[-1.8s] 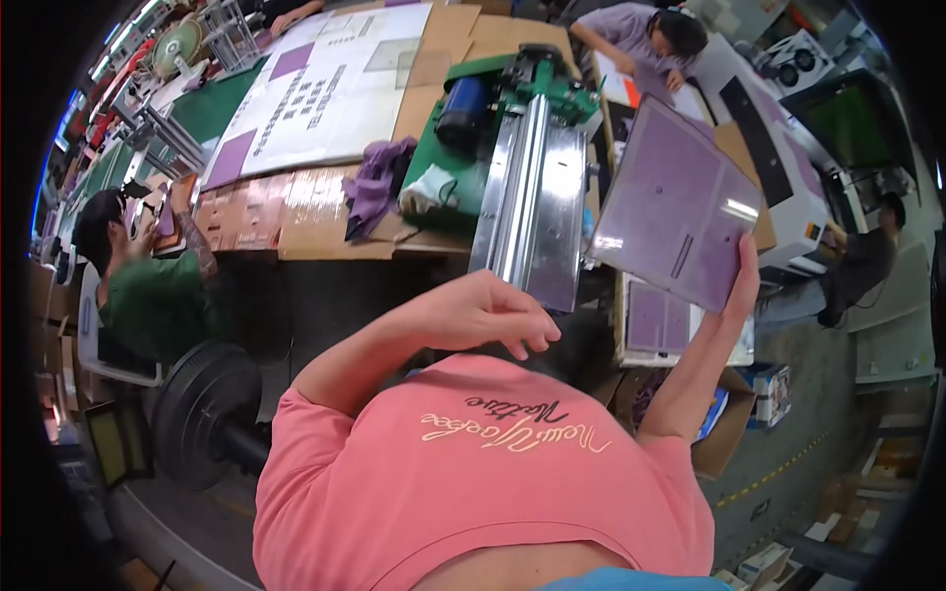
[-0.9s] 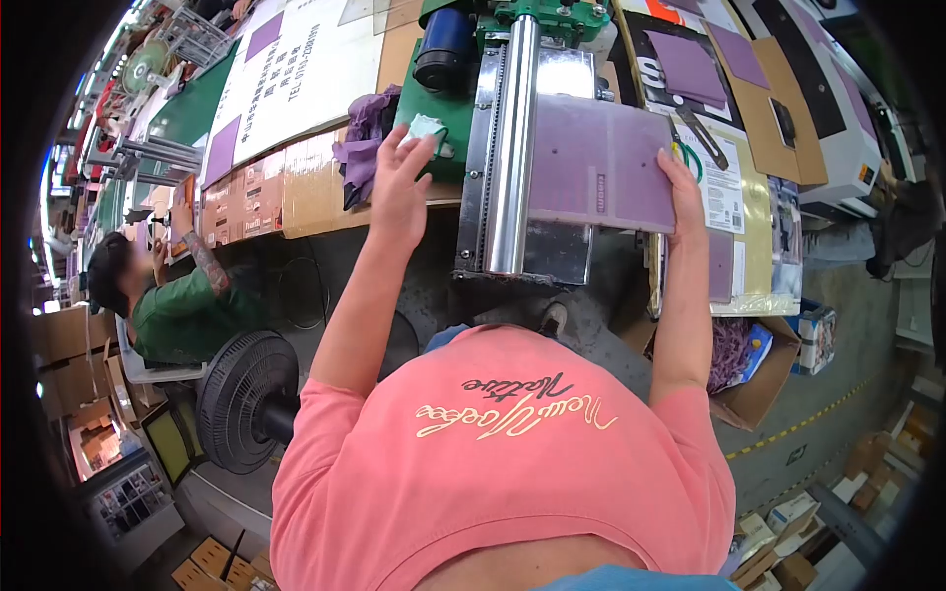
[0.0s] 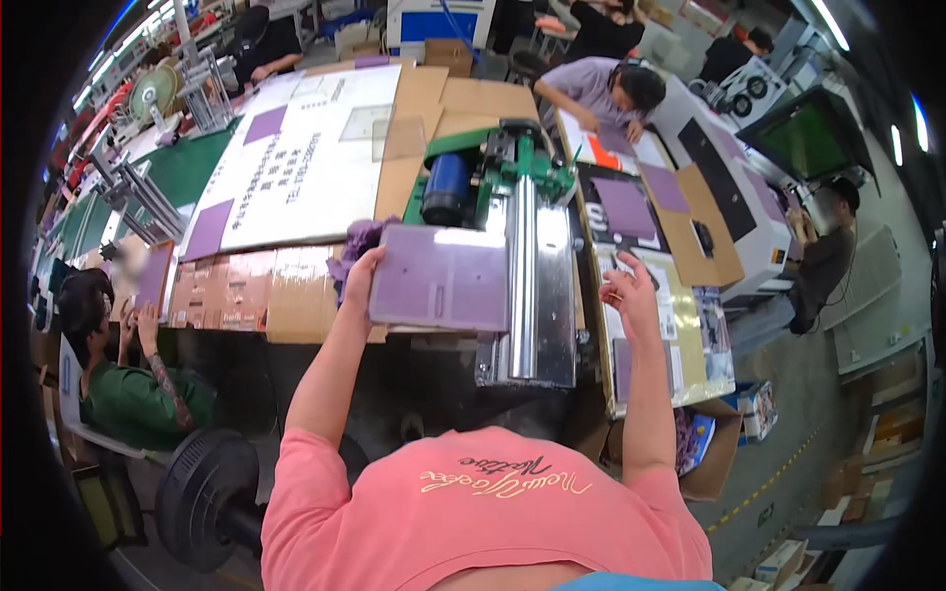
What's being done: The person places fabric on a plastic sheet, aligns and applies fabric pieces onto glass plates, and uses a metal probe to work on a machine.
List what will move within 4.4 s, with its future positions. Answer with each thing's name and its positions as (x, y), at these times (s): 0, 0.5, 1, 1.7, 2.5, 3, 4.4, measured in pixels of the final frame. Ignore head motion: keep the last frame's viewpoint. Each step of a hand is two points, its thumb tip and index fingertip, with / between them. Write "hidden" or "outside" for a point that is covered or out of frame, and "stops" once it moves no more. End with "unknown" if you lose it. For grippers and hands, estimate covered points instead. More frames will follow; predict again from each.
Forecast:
clear plastic plate: (440, 278) (475, 281) (631, 302) (606, 297) (539, 301) (454, 289) (253, 255)
purple fabric sheet: (440, 278) (476, 286) (641, 305) (610, 298) (542, 300) (456, 289) (244, 255)
left hand: (382, 248)/(401, 253) (369, 269)/(397, 252) (547, 292)/(567, 279) (389, 315)/(402, 303) (473, 268)/(435, 256) (423, 259)/(432, 267) (195, 239)/(209, 240)
right hand: (614, 272)/(619, 253) (575, 262)/(563, 213) (720, 300)/(707, 264) (673, 294)/(660, 280) (608, 286)/(606, 275) (624, 299)/(628, 287) (662, 323)/(653, 326)

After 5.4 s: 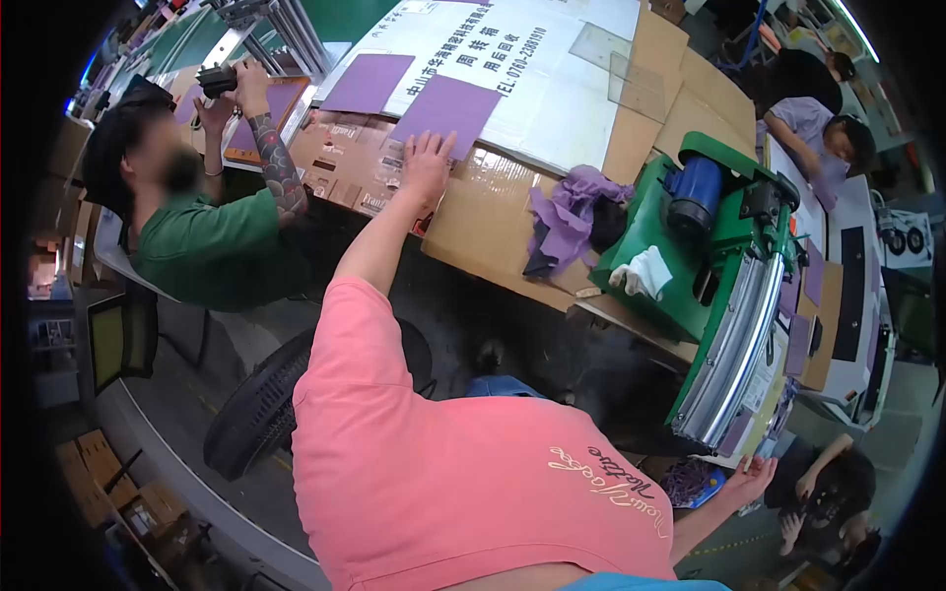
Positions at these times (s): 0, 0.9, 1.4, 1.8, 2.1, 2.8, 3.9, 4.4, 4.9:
left hand: (445, 163)/(452, 131) (441, 155)/(444, 128) (442, 177)/(435, 173) (465, 162)/(454, 155) (479, 136)/(473, 125) (471, 133)/(469, 130) (447, 123)/(448, 126) stops
right hand: (766, 463)/(773, 456) (761, 457)/(769, 449) (781, 421)/(794, 410) (765, 313)/(775, 280) (614, 179)/(602, 159) (505, 137)/(501, 136) (485, 117)/(479, 120) stops

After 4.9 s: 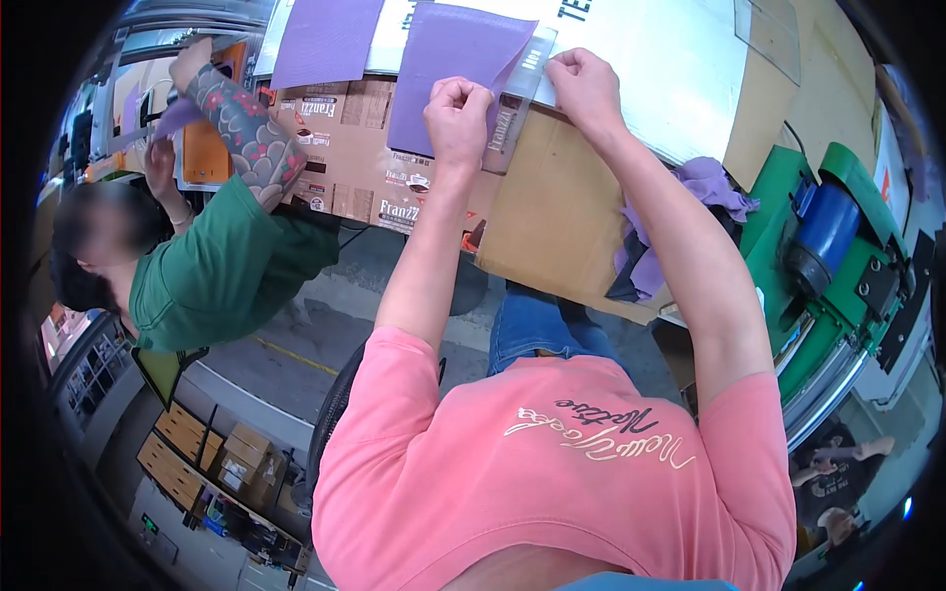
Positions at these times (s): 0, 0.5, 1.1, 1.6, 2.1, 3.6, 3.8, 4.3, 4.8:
left hand: (483, 95)/(487, 102) (486, 95)/(489, 101) (486, 98)/(489, 106) (492, 100)/(494, 105) (493, 102)/(494, 105) (495, 106)/(496, 110) (496, 106)/(497, 109) (497, 107)/(499, 113) (498, 114)/(497, 113)
right hand: (561, 71)/(553, 78) (554, 64)/(554, 79) (558, 65)/(562, 76) (559, 70)/(550, 78) (550, 70)/(549, 83) (551, 72)/(547, 80) (550, 70)/(546, 80) (542, 65)/(552, 76) (579, 70)/(572, 82)

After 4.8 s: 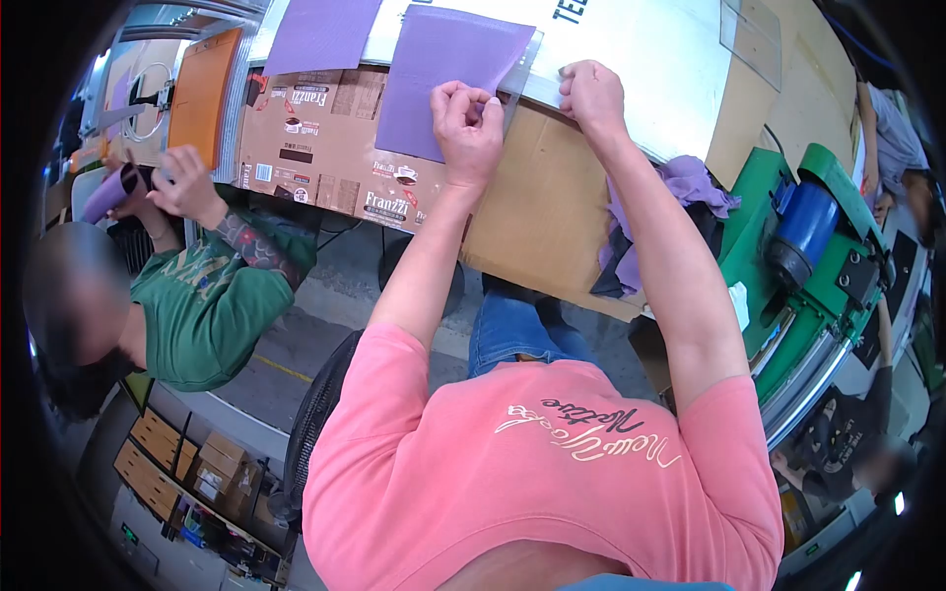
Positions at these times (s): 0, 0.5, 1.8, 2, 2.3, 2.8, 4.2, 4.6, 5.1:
clear plastic plate: (457, 86) (457, 86) (457, 86) (457, 86) (457, 86) (457, 86) (457, 86) (434, 56) (383, 3)
purple fabric sheet: (449, 80) (453, 88) (440, 87) (441, 82) (460, 95) (460, 97) (441, 61) (438, 53) (387, 2)
left hand: (492, 106)/(491, 105) (508, 116)/(509, 108) (430, 92)/(437, 87) (448, 95)/(458, 92) (507, 120)/(510, 114) (510, 122)/(517, 111) (340, 96)/(330, 95) (392, 126)/(442, 116) (362, 71)/(391, 53)
right hand: (573, 68)/(564, 80) (562, 71)/(570, 63) (564, 50)/(569, 43) (565, 54)/(570, 46) (552, 84)/(556, 79) (526, 108)/(526, 115) (536, 98)/(531, 92) (535, 89)/(517, 97) (570, 129)/(551, 140)

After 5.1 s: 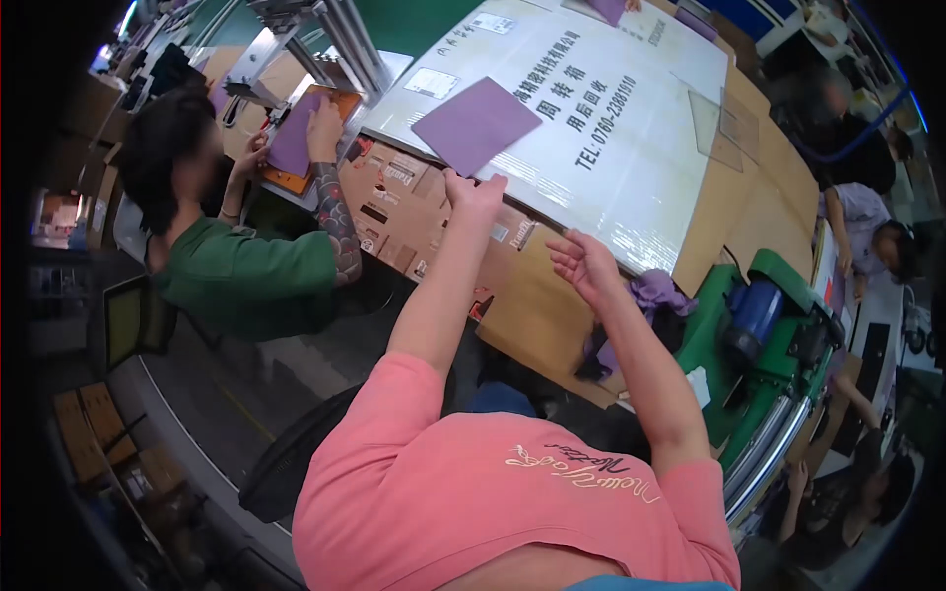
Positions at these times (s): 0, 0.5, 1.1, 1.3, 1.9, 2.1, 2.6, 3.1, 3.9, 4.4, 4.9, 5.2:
thin metal probe: hidden hidden hidden hidden hidden hidden hidden (745, 468) (745, 468) (743, 449) (740, 492) (773, 513)
left hand: (454, 168)/(471, 164) (693, 328)/(703, 342) outside outside outside outside outside outside/(749, 588) outside outside (501, 530)/(498, 521) (501, 515)/(494, 509)
right hand: (574, 233)/(562, 240) (748, 348)/(697, 337) (743, 586)/(757, 559) outside outside outside outside (749, 562)/(734, 575) (738, 513)/(735, 509) (732, 439)/(734, 437) (742, 468)/(740, 465) (768, 496)/(772, 487)

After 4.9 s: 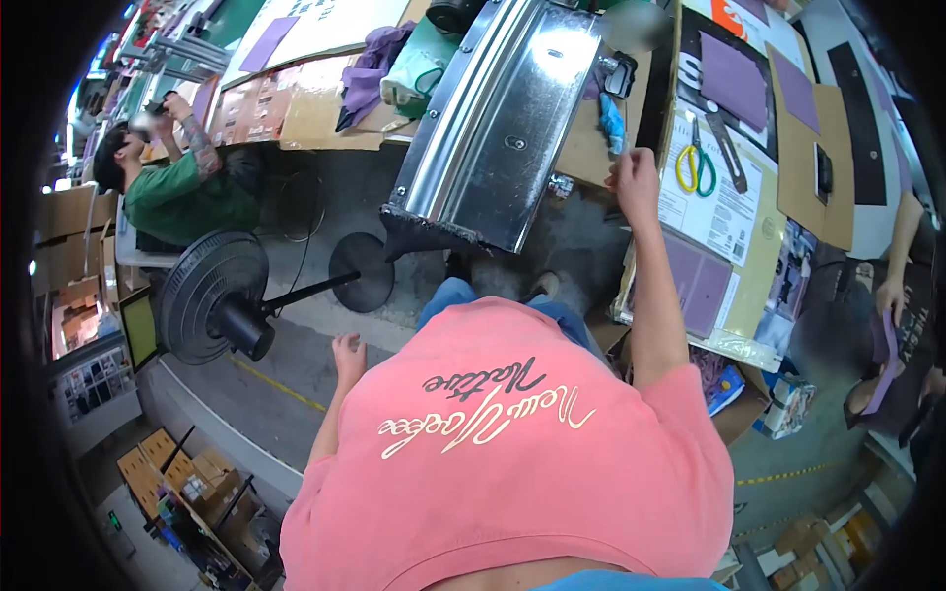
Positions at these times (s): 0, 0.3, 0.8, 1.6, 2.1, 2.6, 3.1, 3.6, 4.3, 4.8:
thin metal probe: (612, 176) (611, 113) (590, 92) (608, 86) (597, 91) (603, 103) (611, 89) (596, 88) (596, 82) (606, 98)
left hand: (359, 343)/(353, 332) (364, 329)/(362, 326) (365, 320)/(365, 318) (363, 319)/(364, 317) (366, 321)/(367, 320) (362, 311)/(363, 311) (369, 311)/(369, 310) (375, 318)/(376, 317) (371, 317)/(372, 316) (358, 307)/(359, 306)
right hand: (622, 159)/(621, 161) (634, 133)/(638, 119) (623, 118)/(628, 111) (626, 96)/(624, 101) (616, 109)/(619, 116) (603, 118)/(608, 123) (621, 112)/(625, 110) (614, 106)/(618, 101) (611, 93)/(609, 116) (621, 109)/(619, 130)

